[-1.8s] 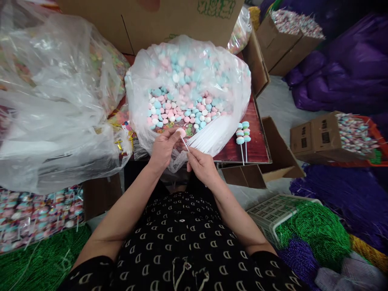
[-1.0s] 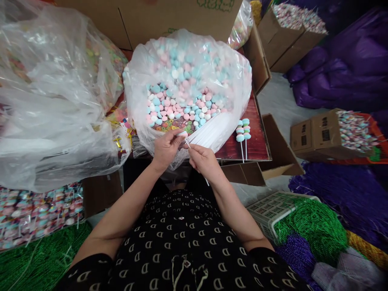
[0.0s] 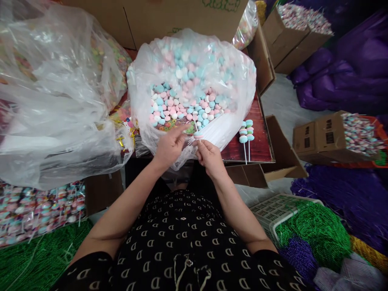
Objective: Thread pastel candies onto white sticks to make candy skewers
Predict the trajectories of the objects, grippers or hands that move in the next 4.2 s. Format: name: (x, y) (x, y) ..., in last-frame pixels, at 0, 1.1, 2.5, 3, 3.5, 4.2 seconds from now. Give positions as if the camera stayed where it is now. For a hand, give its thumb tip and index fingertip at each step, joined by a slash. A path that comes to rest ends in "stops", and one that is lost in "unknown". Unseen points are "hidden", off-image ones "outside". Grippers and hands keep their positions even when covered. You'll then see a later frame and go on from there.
white skewer stick: (199, 139) (186, 142) (186, 142) (185, 142) (187, 142) (195, 138)
pink and blue marshmallow: (198, 136) (185, 138) (185, 139) (184, 138) (185, 137) (195, 133)
orange gummy candy: hidden (173, 119) (175, 121) (174, 119) (178, 123) (195, 129)
left hand: (183, 134)/(190, 127) (172, 120)/(170, 118) (175, 122)/(173, 121) (177, 120)/(171, 120) (178, 126)/(176, 120) (168, 121)/(174, 117)
right hand: (195, 138)/(191, 146) (184, 144)/(179, 151) (184, 144)/(177, 149) (183, 144)/(178, 147) (183, 143)/(178, 147) (192, 137)/(188, 143)

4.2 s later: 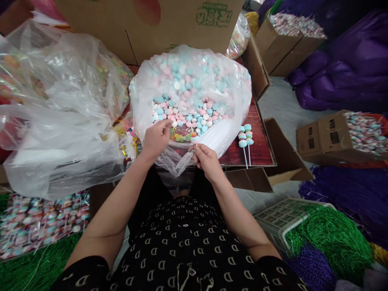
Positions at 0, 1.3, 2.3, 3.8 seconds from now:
white skewer stick: (195, 145) (196, 145) (196, 142) (199, 137)
pink and blue marshmallow: (195, 140) (195, 141) (194, 137) (198, 128)
orange gummy candy: (194, 136) (195, 136) (193, 133) (198, 123)
blue and pale pink marshmallow: hidden hidden (169, 123) (188, 138)
left hand: (168, 130)/(175, 125) (167, 130)/(169, 129) (167, 132)/(170, 131) (187, 137)/(190, 131)
right hand: (192, 144)/(188, 150) (193, 145)/(189, 151) (190, 142)/(189, 146) (190, 134)/(191, 139)

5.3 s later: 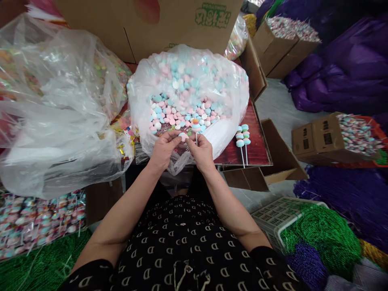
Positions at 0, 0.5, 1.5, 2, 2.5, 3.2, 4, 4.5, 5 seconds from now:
white skewer stick: (196, 139) (195, 138) (194, 135) (192, 139) (189, 151) (188, 151) (186, 149) stops
pink and blue marshmallow: (196, 128) (194, 127) (194, 127) (190, 133) (186, 146) (186, 146) (183, 144) stops
orange gummy candy: (196, 122) (194, 122) (193, 121) (189, 128) (183, 142) (184, 141) (182, 140) (182, 137) hidden
blue and pale pink marshmallow: (183, 137) (185, 136) (185, 133) (176, 129) (177, 130) (177, 131) (180, 131) (179, 132) hidden
left hand: (184, 137)/(180, 133) (185, 137)/(181, 134) (186, 135)/(184, 128) (182, 132)/(178, 126) (178, 130)/(176, 125) (177, 133)/(178, 129) (177, 133)/(181, 128) (172, 126)/(172, 119) (183, 130)/(184, 134)
right hand: (186, 138)/(187, 141) (185, 137)/(186, 134) (185, 134)/(186, 138) (188, 141)/(180, 142) (187, 155)/(178, 155) (185, 152)/(178, 155) (180, 149)/(177, 157) (180, 147)/(175, 152) (180, 147)/(178, 157)

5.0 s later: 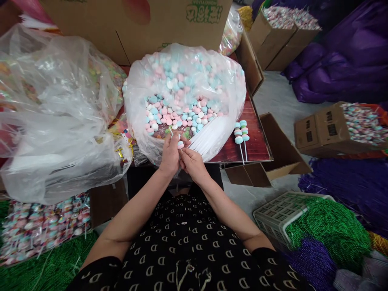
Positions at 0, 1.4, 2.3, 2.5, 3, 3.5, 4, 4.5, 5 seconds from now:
white skewer stick: (182, 150) (197, 140) (188, 147) (187, 149) (185, 150) (187, 149) (190, 135) (189, 135) (188, 132)
pink and blue marshmallow: (180, 145) (196, 136) (186, 144) (185, 145) (182, 146) (185, 145) (187, 129) (187, 127) (186, 126)
orange gummy candy: hidden (195, 132) (183, 140) (183, 141) (180, 141) (182, 141) (186, 124) stops
blue and pale pink marshmallow: hidden (195, 129) (181, 135) (180, 137) (177, 137) (180, 137) (185, 120) stops
yellow gummy candy: hidden hidden (171, 125) (173, 127) (171, 126) (171, 127) (178, 132) stops
left hand: (179, 130)/(180, 134) (170, 133)/(172, 135) (172, 126)/(167, 126) (175, 128)/(170, 127) (171, 128)/(167, 128) (174, 130)/(170, 128) (181, 134)/(175, 133) stops
right hand: (176, 147)/(176, 157) (193, 141)/(190, 143) (184, 148)/(180, 153) (184, 150)/(180, 154) (182, 150)/(178, 156) (184, 151)/(179, 156) (183, 136)/(180, 136) (181, 133)/(181, 136) (181, 131)/(178, 132)

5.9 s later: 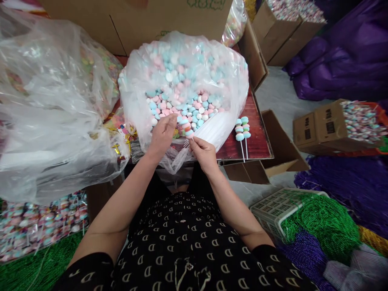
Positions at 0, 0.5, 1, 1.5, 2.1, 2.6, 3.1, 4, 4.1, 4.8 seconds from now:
white skewer stick: (192, 138) (187, 142) (202, 135) (201, 136) (190, 146) (189, 148) (190, 149) (189, 148) (187, 148) (184, 148)
pink and blue marshmallow: (190, 133) (185, 138) (201, 130) (200, 131) (186, 142) (185, 144) (187, 146) (186, 144) (184, 145) (182, 143)
orange gummy candy: (188, 129) (185, 133) (201, 125) (200, 126) (184, 138) (183, 140) (184, 143) (183, 141) (181, 142) (180, 138)
blue and pale pink marshmallow: (186, 125) (186, 129) (201, 122) (199, 122) (180, 134) (180, 137) (181, 140) (179, 137) (178, 139) (178, 134)
left hand: (177, 117)/(179, 121) (187, 123)/(188, 128) (167, 132)/(169, 133) (172, 138)/(172, 136) (175, 132)/(169, 129) (174, 132)/(170, 129) (173, 134)/(172, 131) (173, 130)/(168, 125) (173, 129)/(170, 127) (174, 131)/(177, 129)
right hand: (188, 138)/(186, 137) (183, 140)/(181, 149) (202, 132)/(196, 138) (200, 133)/(195, 139) (186, 146)/(183, 151) (187, 148)/(182, 152) (189, 151)/(187, 158) (186, 148)/(182, 152) (185, 150)/(181, 154) (182, 147)/(177, 152)

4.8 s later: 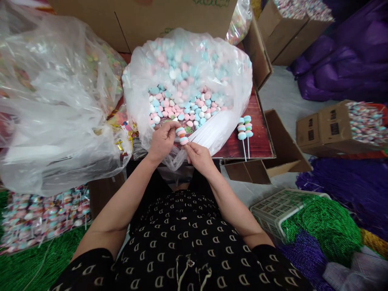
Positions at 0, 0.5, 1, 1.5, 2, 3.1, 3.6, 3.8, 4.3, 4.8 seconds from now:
white skewer stick: (186, 145) (190, 145) (190, 143) (197, 137) (196, 139) (191, 133) (194, 132) (193, 133) (194, 150) (194, 151)
pink and blue marshmallow: (184, 141) (187, 141) (187, 139) (195, 132) (195, 134) (188, 127) (192, 126) (191, 126) (191, 146) (190, 147)
orange gummy candy: (182, 136) (185, 137) (186, 134) (194, 128) (194, 129) (186, 123) (191, 121) (190, 121) (189, 142) (188, 143)
blue and pale pink marshmallow: (181, 132) (182, 133) (185, 130) (192, 124) (192, 125) (184, 119) (190, 117) (190, 117) (187, 137) (186, 139)
yellow-green gummy candy: (179, 128) (183, 125) (187, 123) (192, 121) (191, 121) (183, 115) (189, 114) (189, 115) (185, 135) (184, 137)
pink and white marshmallow: hidden hidden hidden hidden (164, 113) (182, 135) (185, 132) (185, 134) (177, 125) (178, 126)
left hand: (176, 128)/(179, 127) (176, 114)/(182, 121) unknown
right hand: (184, 144)/(179, 150) (188, 146)/(186, 147) (188, 141)/(187, 147) (195, 137)/(192, 142) (193, 137)/(191, 142) (182, 134)/(182, 133) (186, 132)/(185, 132) (186, 132)/(184, 132) (191, 150)/(185, 152) (192, 152)/(186, 156)

